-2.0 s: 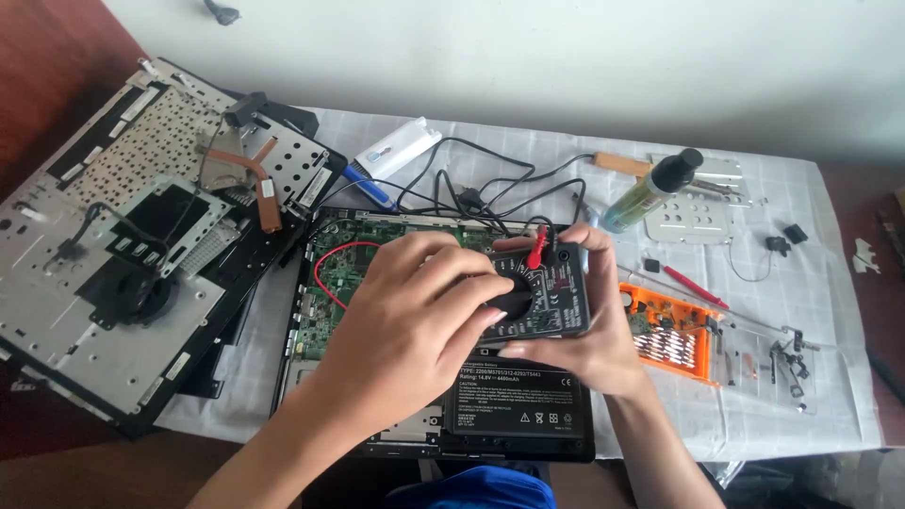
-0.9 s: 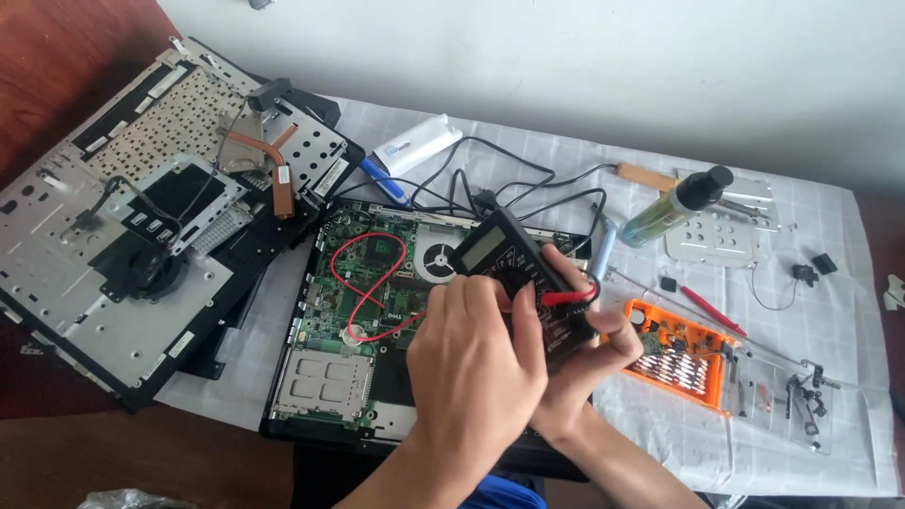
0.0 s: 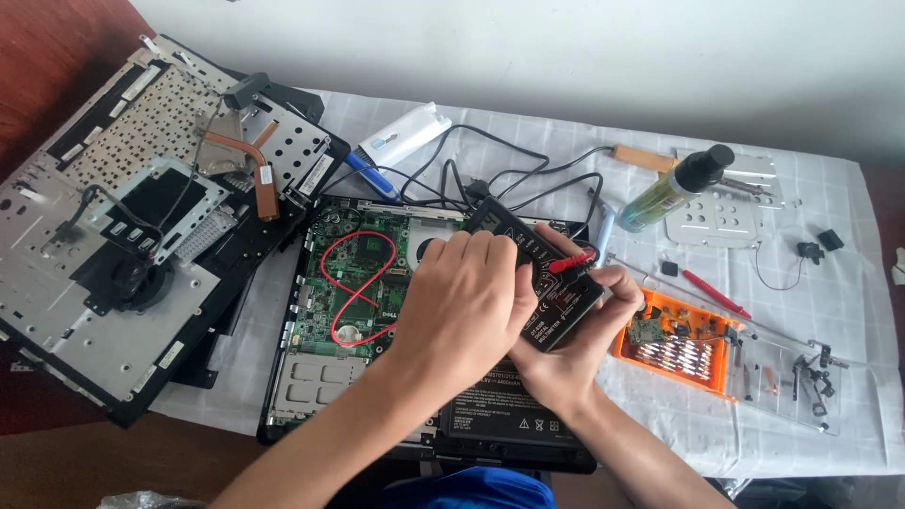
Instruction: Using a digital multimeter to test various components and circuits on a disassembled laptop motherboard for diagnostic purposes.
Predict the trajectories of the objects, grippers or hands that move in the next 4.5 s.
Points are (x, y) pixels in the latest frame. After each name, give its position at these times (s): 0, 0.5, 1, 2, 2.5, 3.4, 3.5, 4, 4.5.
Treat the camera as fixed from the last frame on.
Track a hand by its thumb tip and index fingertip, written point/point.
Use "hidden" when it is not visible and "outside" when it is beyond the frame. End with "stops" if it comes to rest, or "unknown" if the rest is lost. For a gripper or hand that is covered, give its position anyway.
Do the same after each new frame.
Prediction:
black digital multimeter: (532, 277) (527, 288) (531, 299) (535, 307) (546, 296) (634, 347) (686, 330) (757, 274) (450, 244)
red test lead: (355, 277) (355, 277) (355, 277) (355, 277) (355, 277) (355, 270) (354, 260) (302, 216) (213, 182)
black test probe with lead: hidden hidden hidden hidden hidden (505, 288) (497, 301) (242, 247) (146, 308)
left hand: (524, 265)/(501, 276) (512, 283)/(497, 267) (510, 285)/(489, 274) (518, 290)/(494, 273) (526, 282)/(515, 266) (502, 306)/(515, 299) (459, 284)/(480, 292) (223, 161)/(251, 150) (163, 180)/(194, 178)
right hand: (500, 311)/(585, 287) (490, 326)/(566, 280) (475, 336)/(575, 270) (502, 344)/(581, 264) (502, 324)/(595, 268) (750, 380)/(615, 260) (817, 373)/(664, 268) (858, 332)/(774, 251) (465, 282)/(487, 209)

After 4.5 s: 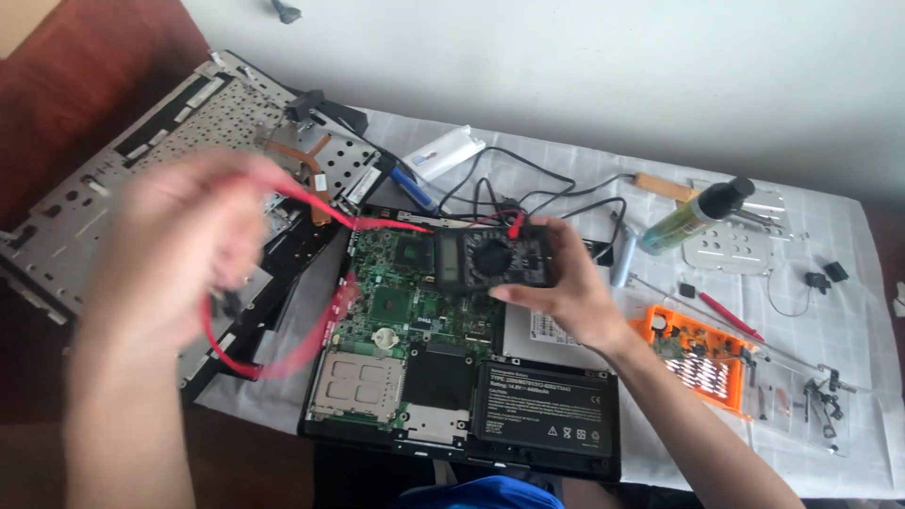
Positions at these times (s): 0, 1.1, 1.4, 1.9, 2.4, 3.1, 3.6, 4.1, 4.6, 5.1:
black digital multimeter: (492, 259) (459, 267) stops
red test lead: (290, 191) (414, 221) (370, 234) (356, 269) (365, 291) (367, 307) (305, 207) (282, 216) (250, 240) (241, 251)
black test probe with lead: (228, 301) (392, 281) (368, 249) (448, 267) (443, 280) (496, 275) (512, 274) (552, 283) (541, 323) (534, 316)
left hand: (251, 186)/(281, 186) (407, 228)/(431, 240) (414, 257)/(420, 232) (440, 278)/(451, 241) (428, 269)/(440, 227) (437, 333)/(447, 304) (382, 284)/(391, 278) (386, 287)/(400, 271) (402, 301)/(420, 289) (394, 300)/(412, 297)
right hand: (502, 296)/(523, 229) (435, 361)/(420, 333) (466, 346)/(456, 349) (488, 302)/(456, 312) (437, 305)/(433, 322) (485, 290)/(465, 286) (503, 292)/(489, 296) (534, 298)/(517, 305) (527, 331)/(526, 316) (510, 329)/(501, 314)

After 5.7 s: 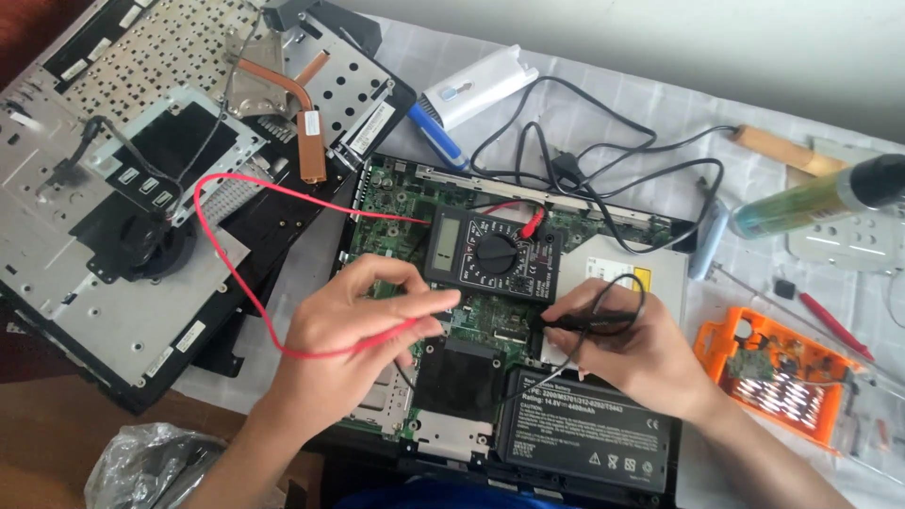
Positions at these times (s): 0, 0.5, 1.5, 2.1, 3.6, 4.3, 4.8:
red test lead: (201, 212) (203, 199) (209, 211) (208, 218) (195, 237) stops
black test probe with lead: (591, 322) (589, 333) (553, 327) (555, 335) stops
left hand: (425, 324)/(446, 297) (419, 294)/(436, 291) (432, 304)/(451, 294) (431, 299)/(446, 293) (397, 268)/(385, 270) (397, 269)/(390, 269) (392, 267)/(382, 268)
right hand: (553, 339)/(550, 327) (555, 341)/(555, 324) (534, 335)/(530, 322) (531, 338)/(524, 323) (541, 342)/(533, 324) stops

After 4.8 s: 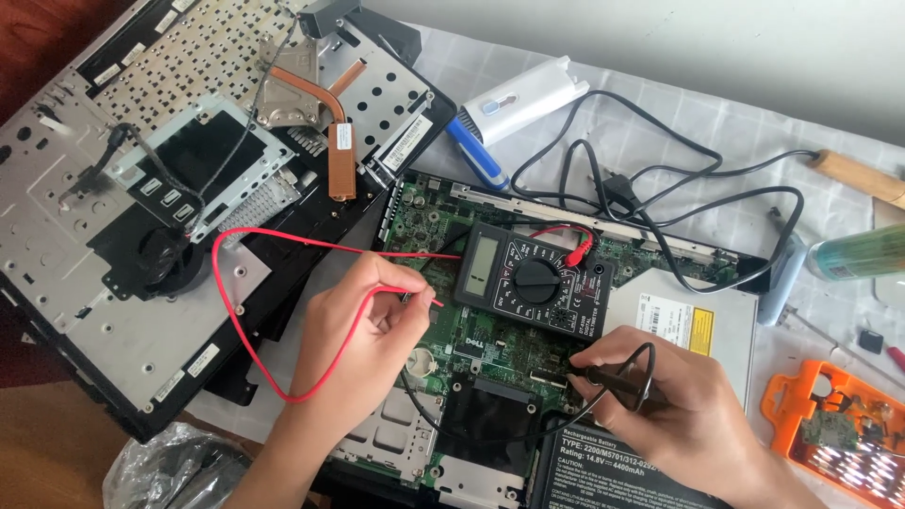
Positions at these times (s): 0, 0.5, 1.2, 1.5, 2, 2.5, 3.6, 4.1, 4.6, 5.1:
left hand: (426, 299)/(415, 299) (428, 304)/(417, 307) (425, 305)/(417, 307) (429, 307)/(420, 309) (430, 308)/(422, 310) (430, 307)/(421, 309) (429, 305)/(418, 311) (427, 311)/(420, 318) (429, 312)/(426, 321) (430, 314)/(427, 323)

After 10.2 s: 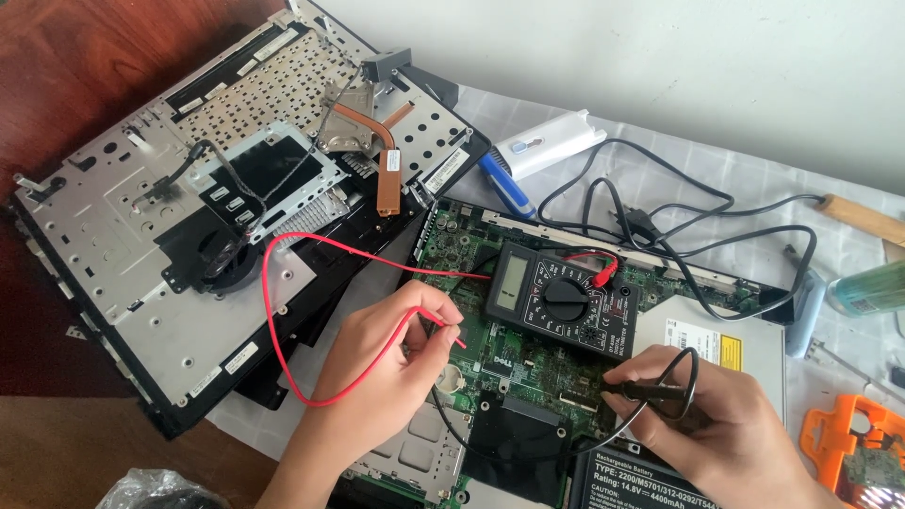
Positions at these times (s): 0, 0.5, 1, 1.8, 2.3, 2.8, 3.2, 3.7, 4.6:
left hand: (452, 331)/(452, 329) (450, 328)/(450, 328) (424, 319)/(427, 320) (427, 331)/(433, 332) (426, 332)/(433, 328) (427, 331)/(434, 327) (422, 323)/(428, 324) (424, 316)/(431, 321) (437, 305)/(444, 303)

